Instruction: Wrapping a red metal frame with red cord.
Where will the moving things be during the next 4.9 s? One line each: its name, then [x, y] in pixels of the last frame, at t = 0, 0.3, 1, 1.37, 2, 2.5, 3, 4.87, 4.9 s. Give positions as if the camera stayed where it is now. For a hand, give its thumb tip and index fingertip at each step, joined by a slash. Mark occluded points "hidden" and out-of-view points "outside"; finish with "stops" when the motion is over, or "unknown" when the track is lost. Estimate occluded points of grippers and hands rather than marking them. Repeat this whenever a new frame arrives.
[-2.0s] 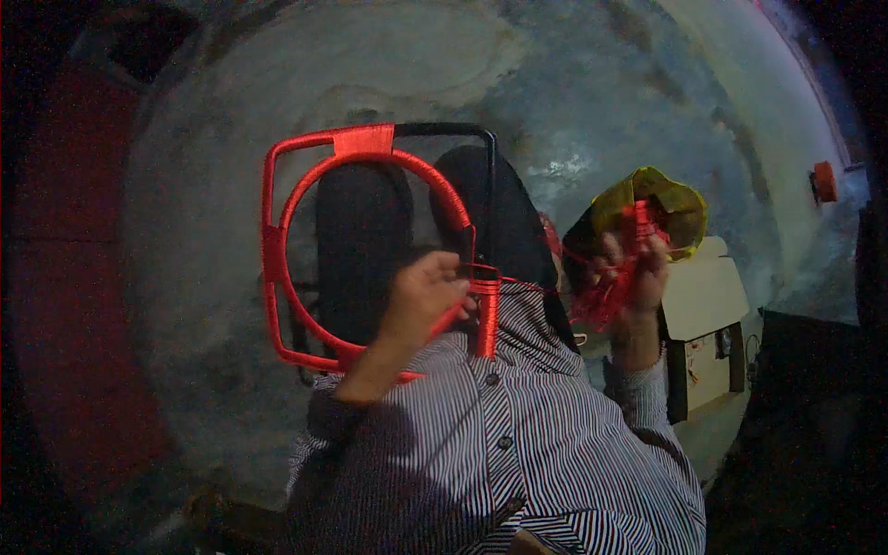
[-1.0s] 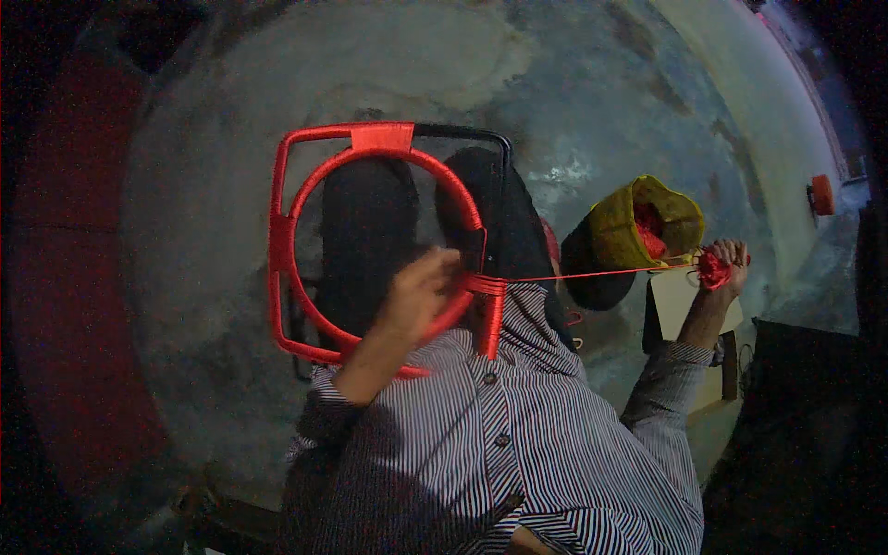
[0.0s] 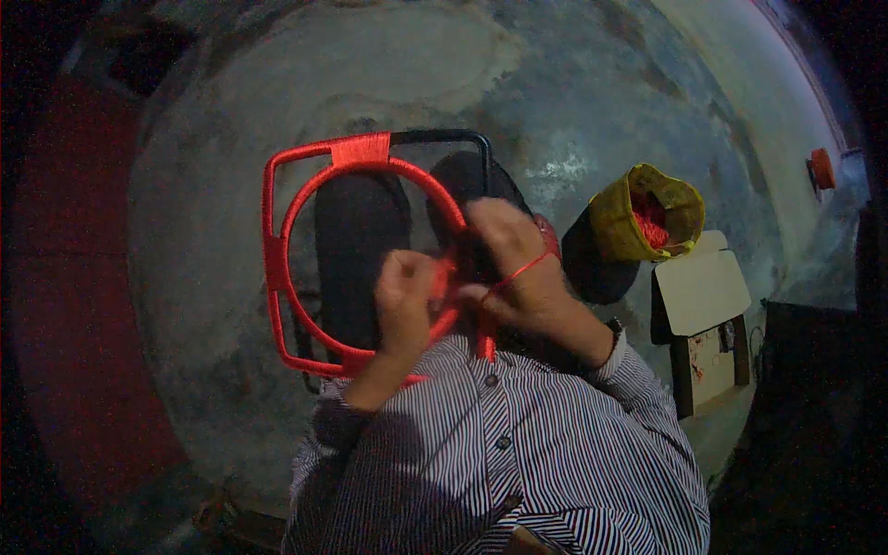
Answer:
red cord-wrapped metal frame: [377, 257] [381, 260] [390, 272] [404, 279] [404, 269] [402, 278] [406, 252] stops
bundle of red cord: [444, 277] [512, 258] [532, 283] [548, 293] [547, 288] [558, 293] [550, 274] [665, 265] [663, 263]
left hand: [428, 264]/[432, 267] [412, 266]/[430, 266] [461, 291]/[479, 276] [472, 290]/[480, 287] [469, 279]/[478, 273] [477, 302]/[490, 290] [483, 281]/[497, 279] [497, 283]/[487, 287] [494, 284]/[484, 288]
right hand: [481, 273]/[477, 214] [511, 280]/[502, 249] [532, 292]/[528, 285] [531, 306]/[530, 304] [530, 295]/[536, 297] [539, 296]/[545, 300] [530, 275]/[525, 275] [690, 250]/[679, 251] [689, 249]/[677, 249]

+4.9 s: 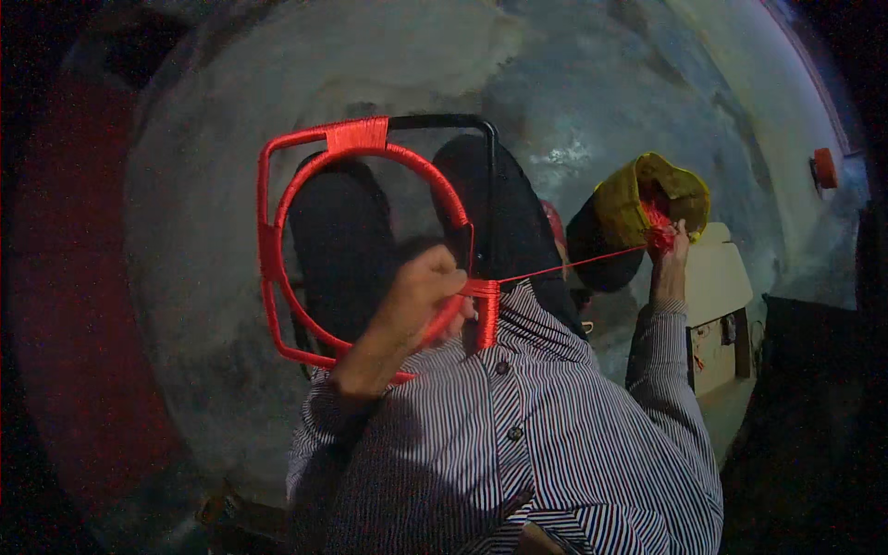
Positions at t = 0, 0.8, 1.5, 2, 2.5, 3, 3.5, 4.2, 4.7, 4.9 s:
bundle of red cord: [662, 240] [430, 227] [700, 299] [540, 250] [739, 246] [510, 274] [484, 242] [594, 238] [547, 269] [554, 265]
left hand: [462, 272]/[453, 277] [449, 272]/[443, 239] [454, 261]/[466, 245] [462, 278]/[463, 267] [441, 250]/[457, 245] [451, 257]/[469, 245] [433, 263]/[431, 254] [452, 255]/[471, 242] [457, 268]/[456, 270] [451, 266]/[449, 268]
right hand: [689, 224]/[676, 224] [506, 224]/[521, 197] [730, 280]/[726, 259] [523, 267]/[519, 240] [767, 226]/[752, 219] [499, 286]/[491, 241] [489, 259]/[484, 232] [588, 221]/[579, 213] [531, 277]/[530, 274] [542, 266]/[538, 263]

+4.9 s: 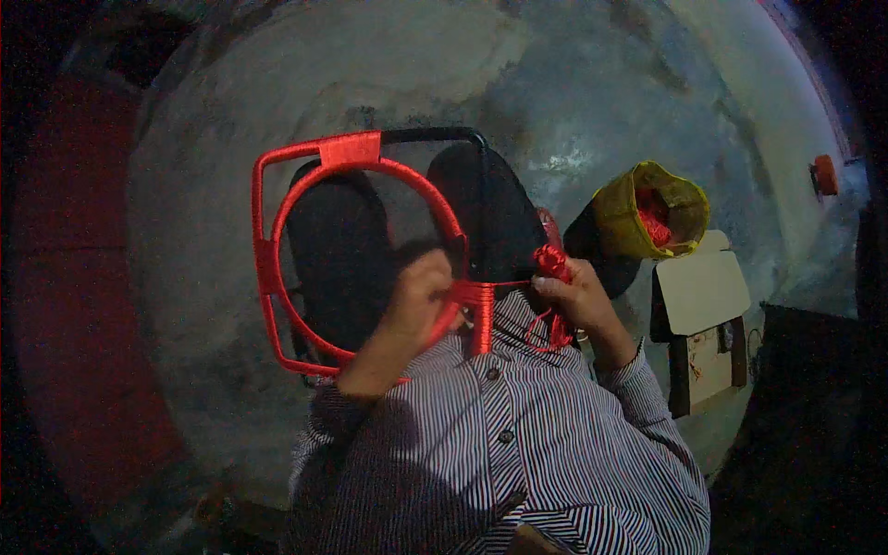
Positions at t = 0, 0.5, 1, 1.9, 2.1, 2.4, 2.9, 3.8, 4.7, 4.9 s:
bundle of red cord: [555, 279] [656, 241] [439, 216] [714, 281] [560, 265] [537, 277] [728, 257] [470, 250] [530, 272] [548, 271]
left hand: [444, 278]/[441, 279] [447, 283]/[449, 280] [433, 280]/[429, 246] [448, 279]/[457, 263] [456, 285]/[456, 273] [457, 287]/[454, 274] [426, 254]/[451, 257] [414, 269]/[423, 269] [443, 267]/[463, 255] [440, 269]/[447, 271]
right hand: [542, 279]/[537, 275] [663, 214]/[656, 207] [497, 251]/[504, 209] [737, 267]/[712, 232] [555, 264]/[557, 235] [522, 292]/[516, 253] [748, 246]/[743, 245] [480, 272]/[470, 237] [519, 265]/[511, 254] [533, 273]/[528, 267]

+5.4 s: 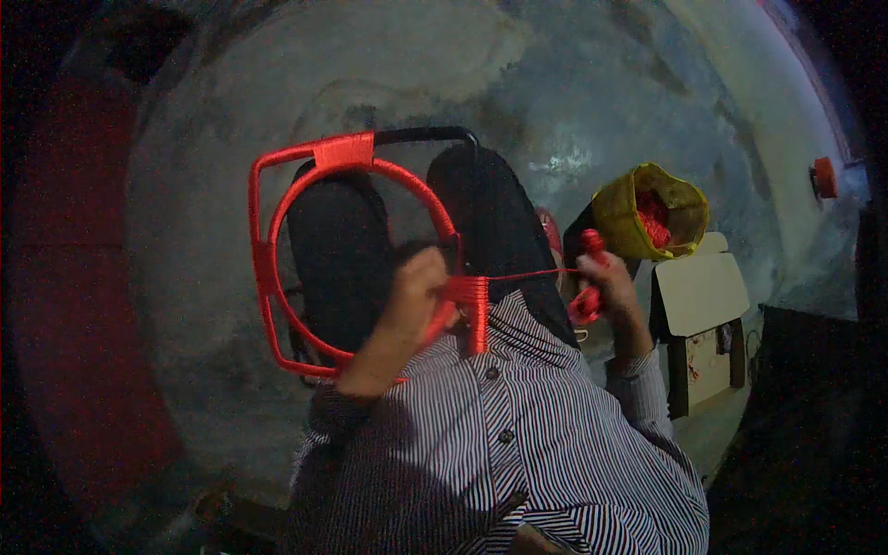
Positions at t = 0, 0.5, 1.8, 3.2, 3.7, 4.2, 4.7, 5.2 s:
bundle of red cord: [590, 275] [649, 251] [697, 291] [504, 307] [450, 263] [678, 259] [561, 246] [565, 276]
left hand: [446, 274]/[442, 278] [459, 281]/[456, 281] [452, 266]/[459, 251] [455, 271]/[464, 247] [432, 259]/[431, 251] [424, 245]/[432, 228] [447, 255]/[465, 234] [449, 262]/[472, 246]
right hand: [590, 264]/[587, 263] [658, 228]/[651, 228] [710, 276]/[699, 243] [516, 314]/[503, 277] [471, 264]/[461, 231] [689, 230]/[676, 218] [563, 243]/[557, 229] [554, 279]/[551, 269]

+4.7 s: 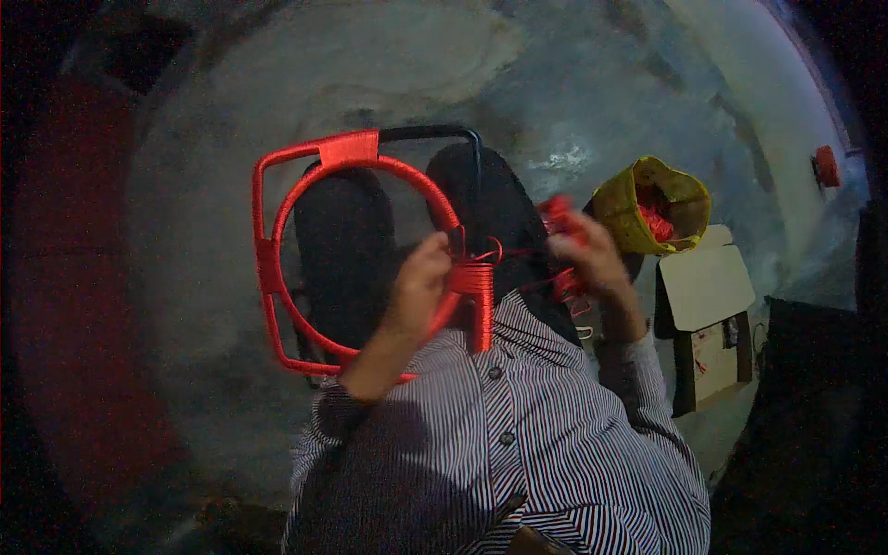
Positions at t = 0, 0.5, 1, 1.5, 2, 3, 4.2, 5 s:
bundle of red cord: [561, 243] [565, 273] [449, 247] [424, 229] [747, 285] [755, 265] [539, 261] [539, 243]
left hand: [443, 255]/[461, 233] [445, 262]/[468, 245] [442, 256]/[448, 225] [456, 272]/[461, 248] [451, 259]/[462, 240] [430, 240]/[450, 232] [421, 246]/[425, 232] [448, 257]/[465, 244]
right hand: [562, 240]/[555, 226] [554, 277]/[550, 267] [498, 242]/[478, 202] [498, 272]/[502, 244] [767, 270]/[765, 253] [766, 246]/[759, 244] [569, 260]/[563, 242] [523, 260]/[520, 254]

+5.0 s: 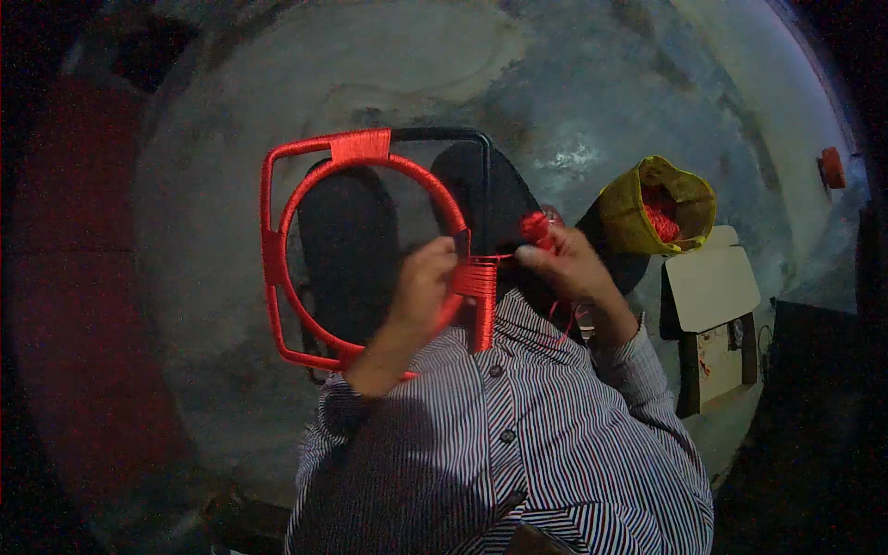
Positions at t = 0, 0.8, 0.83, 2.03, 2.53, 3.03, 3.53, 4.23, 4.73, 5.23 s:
bundle of red cord: [540, 243] [437, 258] [432, 257] [586, 233] [539, 253] [569, 259] [516, 269] [684, 232] [501, 262] [462, 250]
left hand: [451, 257]/[467, 244] [447, 258]/[442, 224] [446, 260]/[438, 224] [470, 259]/[476, 252] [471, 271]/[478, 250] [462, 269]/[461, 269] [459, 267]/[461, 275] [451, 254]/[447, 262] [448, 251]/[457, 243] [433, 258]/[431, 252]
right hand: [524, 259]/[521, 254] [487, 246]/[467, 214] [484, 244]/[464, 212] [576, 226]/[574, 213] [514, 262]/[510, 251] [556, 255]/[551, 252] [497, 283]/[497, 282] [695, 208]/[681, 199] [499, 260]/[499, 205] [478, 264]/[465, 230]

